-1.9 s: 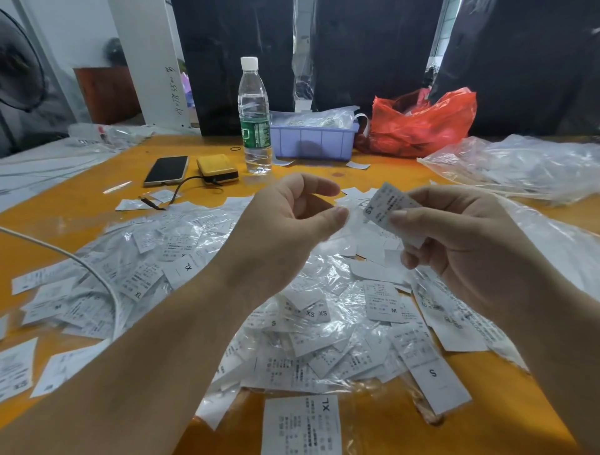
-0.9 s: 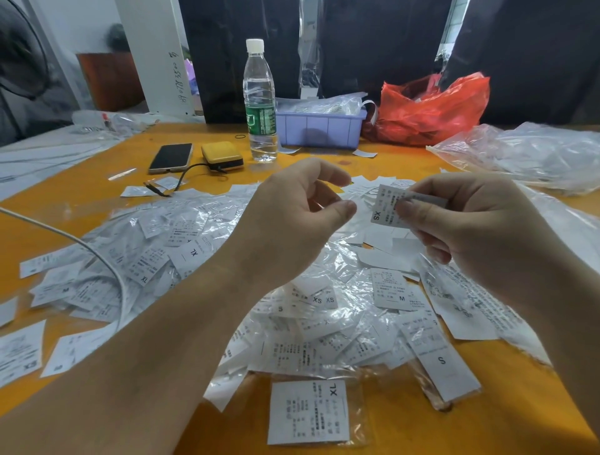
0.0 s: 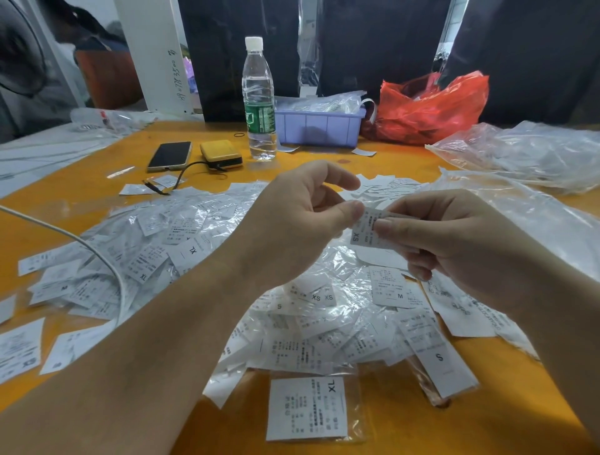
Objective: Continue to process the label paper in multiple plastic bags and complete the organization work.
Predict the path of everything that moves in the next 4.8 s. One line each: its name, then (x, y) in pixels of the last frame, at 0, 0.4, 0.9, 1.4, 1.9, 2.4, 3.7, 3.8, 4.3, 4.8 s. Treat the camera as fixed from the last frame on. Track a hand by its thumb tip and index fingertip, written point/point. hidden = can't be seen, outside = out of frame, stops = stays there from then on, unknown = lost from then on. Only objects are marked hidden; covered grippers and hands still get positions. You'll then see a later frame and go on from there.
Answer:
white XS size label: (380, 230) (377, 226) (366, 235) (354, 235) (306, 249) hidden hidden hidden hidden hidden
small clear plastic bag: (343, 230) (341, 228) (347, 234) (347, 236) (319, 241) hidden hidden hidden hidden hidden
white XL size label: (382, 258) (382, 258) (382, 258) (382, 258) (382, 258) (378, 265) (390, 243) (394, 242) (419, 251) (355, 226)
small clear plastic bag: hidden hidden hidden hidden hidden hidden hidden hidden (454, 219) (370, 237)
left hand: (364, 204)/(363, 189) (358, 203)/(360, 191) (366, 208)/(367, 198) (364, 214)/(363, 203) (327, 218)/(327, 209) (320, 223)/(321, 207) (379, 225)/(391, 229) (380, 234)/(395, 232) (398, 249)/(413, 248) (368, 215)/(369, 224)
right hand: (376, 232)/(372, 246) (381, 235)/(372, 240) (376, 246)/(364, 244) (379, 235)/(372, 238) (400, 224)/(381, 229) (364, 262)/(362, 244) (474, 240)/(450, 226) (484, 243)/(459, 230) (475, 226)/(458, 217) (374, 236)/(366, 209)

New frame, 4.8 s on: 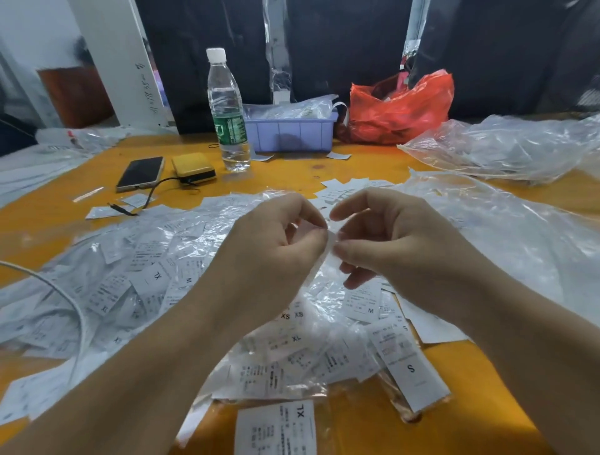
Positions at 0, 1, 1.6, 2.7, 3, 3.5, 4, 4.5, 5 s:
white XL size label: (313, 242) (317, 205) (342, 190) (372, 263) (361, 243) (369, 236) (371, 240) (354, 257) (325, 277)
small clear plastic bag: (333, 250) (335, 236) (331, 230) (335, 244) (310, 237) (323, 244) (318, 243) (308, 241) (309, 238)
left hand: (330, 227)/(331, 237) (337, 245)/(332, 216) (324, 222)/(318, 186) (343, 223)/(319, 242) (313, 200)/(315, 229) (341, 246)/(315, 191) (334, 240)/(322, 196) (327, 224)/(308, 190) (333, 228)/(314, 197)
right hand: (338, 249)/(327, 222) (357, 213)/(352, 213) (370, 193)/(372, 193) (356, 240)/(357, 234) (345, 256)/(333, 211) (348, 232)/(336, 224) (345, 234)/(339, 230) (332, 240)/(326, 244) (322, 262)/(303, 261)

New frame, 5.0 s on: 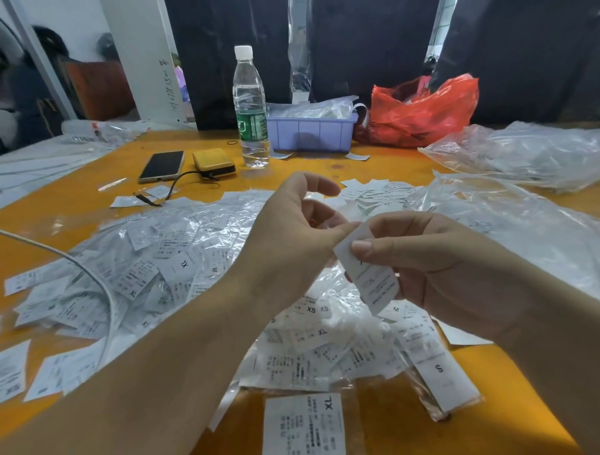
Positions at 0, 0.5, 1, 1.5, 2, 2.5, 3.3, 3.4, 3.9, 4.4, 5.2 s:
white XL size label: (367, 268) (363, 278) (395, 240) (412, 232) (421, 245) (422, 242) (413, 256) (412, 257) (396, 259) (406, 221) (395, 251)
small clear plastic bag: (341, 233) (343, 237) (347, 254) (339, 256) (345, 249) (346, 252) (352, 262) (354, 264) (343, 259) (339, 235) (342, 245)
left hand: (363, 224)/(345, 192) (361, 217)/(345, 219) (354, 253)/(357, 224) (359, 235)/(352, 251) (357, 224)/(348, 237) (358, 229)/(355, 237) (366, 239)/(366, 248) (369, 240)/(368, 250) (364, 232)/(359, 246) (351, 211)/(345, 226) (359, 217)/(360, 230)
right hand: (358, 256)/(336, 254) (360, 271)/(339, 272) (373, 240)/(369, 231) (392, 219)/(381, 225) (387, 258)/(386, 244) (385, 234)/(388, 241) (384, 246)/(373, 250) (374, 248)/(367, 256) (380, 255)/(366, 263) (399, 245)/(387, 243) (386, 263)/(379, 274)

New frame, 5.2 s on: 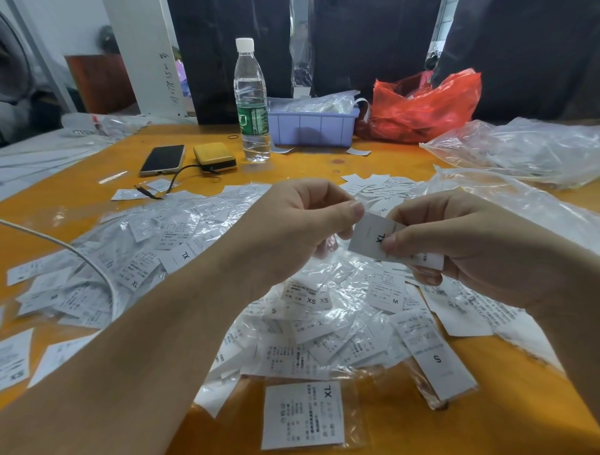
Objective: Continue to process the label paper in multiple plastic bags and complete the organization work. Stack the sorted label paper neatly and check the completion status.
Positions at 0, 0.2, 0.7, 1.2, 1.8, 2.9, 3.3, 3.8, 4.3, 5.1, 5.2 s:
white XL size label: (396, 242) (394, 249) (385, 204) (349, 220) (288, 235) hidden hidden hidden hidden hidden hidden
small clear plastic bag: (343, 236) (345, 241) (344, 227) (341, 227) (295, 235) hidden hidden hidden hidden hidden hidden
white M size label: hidden hidden hidden hidden hidden (389, 254) (381, 241) (359, 249) (377, 268) (373, 257) (356, 241)
small clear plastic bag: hidden hidden hidden hidden hidden hidden hidden hidden hidden (433, 210) (404, 220)
left hand: (360, 209)/(361, 221) (364, 216)/(364, 227) (351, 202)/(355, 211) (353, 194)/(354, 207) (290, 216)/(290, 208) (370, 270)/(371, 248) (380, 236)/(366, 257) (369, 243)/(369, 250) (387, 264)/(394, 266) (385, 251)/(393, 250) (368, 233)/(383, 217)
right hand: (386, 254)/(379, 265) (385, 259)/(381, 271) (400, 211)/(394, 194) (383, 212)/(380, 202) (367, 247)/(357, 235) (362, 256)/(365, 252) (365, 224)/(362, 219) (385, 241)/(380, 226) (478, 234)/(451, 230) (453, 210)/(431, 196) (415, 203)/(396, 186)

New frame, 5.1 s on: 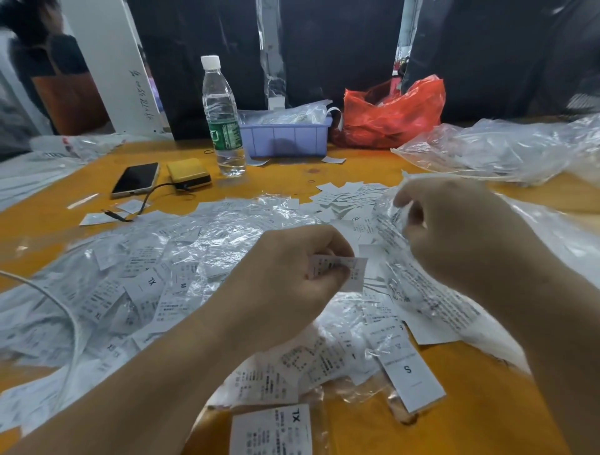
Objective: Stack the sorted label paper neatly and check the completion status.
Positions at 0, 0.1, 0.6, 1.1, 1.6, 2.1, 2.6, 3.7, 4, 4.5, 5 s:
white M size label: (337, 272) (321, 257) (316, 239) (350, 233) (327, 220) (323, 225) (366, 189) (346, 204) (377, 187) (342, 198) (337, 205)
small clear plastic bag: (397, 219) (367, 232) (334, 245) (341, 232) (334, 223) (306, 216) (284, 190) (328, 240) (306, 215) (296, 204) (288, 196)
left hand: (349, 264)/(356, 263) (332, 247)/(344, 231) (308, 235)/(319, 223) (334, 239)/(339, 229) (356, 229)/(340, 222) (295, 204)/(308, 219) (275, 193)/(282, 192) (343, 246)/(335, 218) (308, 211)/(310, 220) (301, 201)/(307, 220) (296, 198)/(299, 212)
right hand: (416, 218)/(395, 205) (377, 215)/(357, 199) (345, 220)/(331, 199) (342, 214)/(330, 184) (339, 215)/(342, 193) (339, 221)/(331, 213) (376, 202)/(386, 203) (336, 222)/(339, 229) (371, 199)/(364, 200) (343, 212)/(341, 217) (340, 225)/(326, 228)

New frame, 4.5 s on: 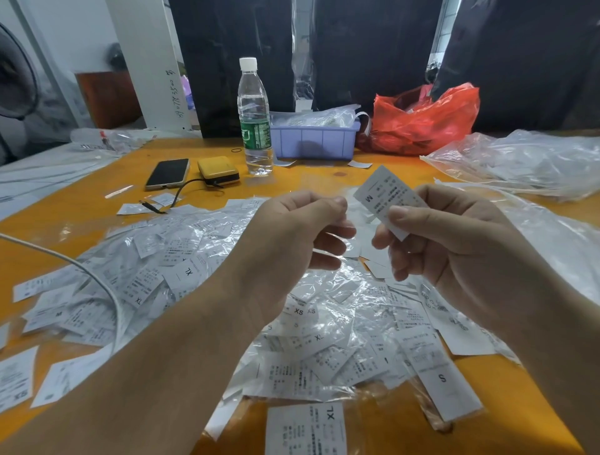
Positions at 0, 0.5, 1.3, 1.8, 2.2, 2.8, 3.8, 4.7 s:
white M size label: (390, 201) (382, 208) (371, 225) (387, 204) (386, 202) (364, 229) (383, 206) (379, 214)
small clear plastic bag: (338, 205) (331, 197) (328, 188) (310, 178) (319, 181) (323, 180) stops
left hand: (343, 202)/(350, 221) (337, 199)/(343, 213) (355, 209)/(358, 220) (329, 185)/(332, 202) (340, 188)/(341, 214) (339, 180)/(334, 214) (343, 179)/(340, 217) (346, 183)/(342, 216)
right hand: (389, 215)/(389, 220) (384, 228)/(369, 230) (369, 244)/(356, 247) (384, 220)/(375, 229) (382, 217)/(376, 226) (365, 250)/(351, 258) (378, 222)/(372, 236) (375, 226)/(367, 240)

